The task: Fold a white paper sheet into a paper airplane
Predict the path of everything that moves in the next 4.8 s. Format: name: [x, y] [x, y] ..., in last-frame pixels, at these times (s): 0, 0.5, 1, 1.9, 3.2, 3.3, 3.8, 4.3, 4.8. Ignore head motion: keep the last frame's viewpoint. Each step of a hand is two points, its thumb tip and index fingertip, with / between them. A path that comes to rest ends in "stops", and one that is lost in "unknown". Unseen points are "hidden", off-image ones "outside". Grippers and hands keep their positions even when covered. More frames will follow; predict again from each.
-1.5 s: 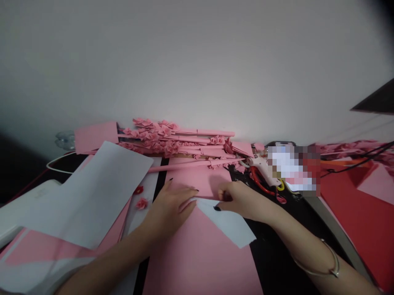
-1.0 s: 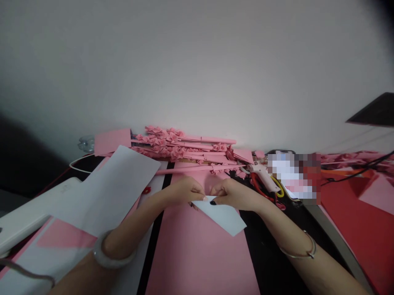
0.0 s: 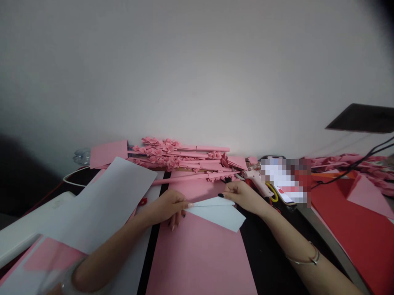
white paper airplane: [219, 212] [232, 192] [237, 192] [235, 192] [193, 188] [197, 186] [192, 200] stops
left hand: [192, 204]/[182, 215] [206, 204]/[203, 218] [204, 209]/[208, 208] [210, 213]/[209, 226] [195, 194]/[197, 195] [188, 188]/[186, 180] [203, 223]/[218, 218] [202, 225]/[215, 219] [204, 223]/[214, 216]
right hand: [222, 191]/[232, 198] [217, 199]/[214, 211] [219, 196]/[216, 202] [216, 201]/[212, 203] [214, 201]/[217, 215] [217, 197]/[220, 211] [218, 207]/[213, 209] [216, 203]/[208, 204] [226, 202]/[219, 203]

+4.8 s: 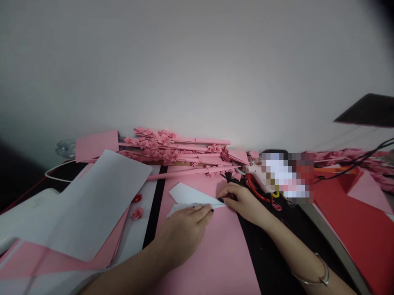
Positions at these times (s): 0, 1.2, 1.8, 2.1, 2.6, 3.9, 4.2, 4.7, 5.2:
white paper airplane: [191, 200] [187, 201] [186, 201] [185, 204] [183, 203] [185, 201] [185, 200] [188, 199] [194, 198]
left hand: [203, 222]/[214, 214] [209, 225]/[219, 211] [211, 224]/[217, 208] [211, 225]/[217, 208] [208, 221]/[216, 210] [205, 227]/[206, 208] [194, 219]/[205, 207] [195, 217]/[208, 213] [201, 221]/[210, 218]
right hand: [226, 198]/[219, 200] [230, 203]/[223, 204] [223, 203]/[221, 208] [226, 206]/[217, 204] [226, 204]/[224, 205] [215, 201]/[214, 203] [215, 207]/[214, 210] [216, 211]/[214, 212] [217, 210]/[211, 206]

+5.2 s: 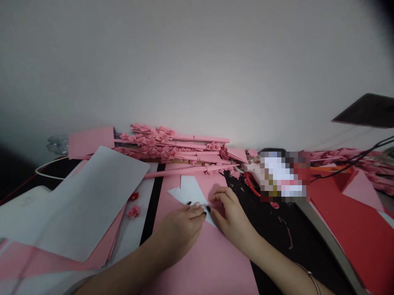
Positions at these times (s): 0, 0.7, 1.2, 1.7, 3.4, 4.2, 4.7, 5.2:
white paper airplane: [192, 196] [201, 201] [213, 199] [214, 204] [198, 206] [197, 207] [196, 208] [203, 206]
left hand: [199, 220]/[208, 217] [206, 233]/[216, 235] [203, 224]/[207, 202] [191, 216]/[203, 210] [175, 219]/[185, 219] [177, 205]/[182, 213] [184, 206]/[182, 210] [185, 202]/[186, 206]
right hand: [216, 208]/[210, 205] [212, 200]/[215, 208] [214, 198]/[222, 206] [223, 211]/[227, 196] [201, 210]/[200, 216] [204, 202]/[205, 208] [204, 209]/[201, 206] [204, 215]/[196, 196]

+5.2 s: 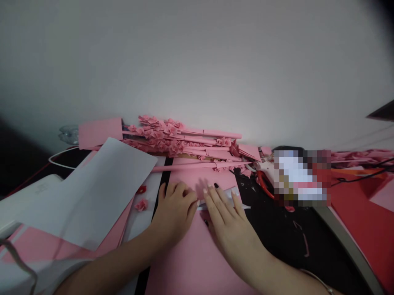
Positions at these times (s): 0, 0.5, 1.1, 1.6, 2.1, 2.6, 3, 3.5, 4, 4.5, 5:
left hand: [193, 199]/[194, 203] [194, 202]/[199, 205] [196, 207]/[201, 213] [194, 215]/[203, 209] [191, 225]/[205, 207] [192, 226]/[205, 209] [195, 225]/[204, 207] [193, 247]/[202, 219] [191, 248]/[202, 216] [187, 250]/[199, 217] [183, 252]/[196, 216]
right hand: [214, 214]/[205, 194] [213, 210]/[201, 197] [215, 204]/[202, 188] [212, 201]/[200, 185] [211, 202]/[200, 188] [215, 200]/[205, 187] stops

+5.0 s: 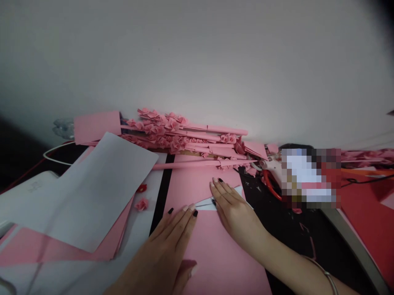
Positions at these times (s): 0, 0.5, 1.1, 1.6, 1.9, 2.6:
white paper airplane: [211, 204] [212, 205] [217, 204] [229, 200] [224, 204] [217, 205]
left hand: [185, 254]/[200, 218] [200, 250]/[209, 213] [202, 251]/[209, 213] [207, 246]/[218, 208] [201, 246]/[210, 209] [188, 241]/[194, 212]
right hand: [220, 200]/[210, 186] [221, 203]/[210, 186] [225, 228]/[219, 197] [211, 244]/[215, 206] [230, 237]/[230, 206] [220, 210]/[221, 198]

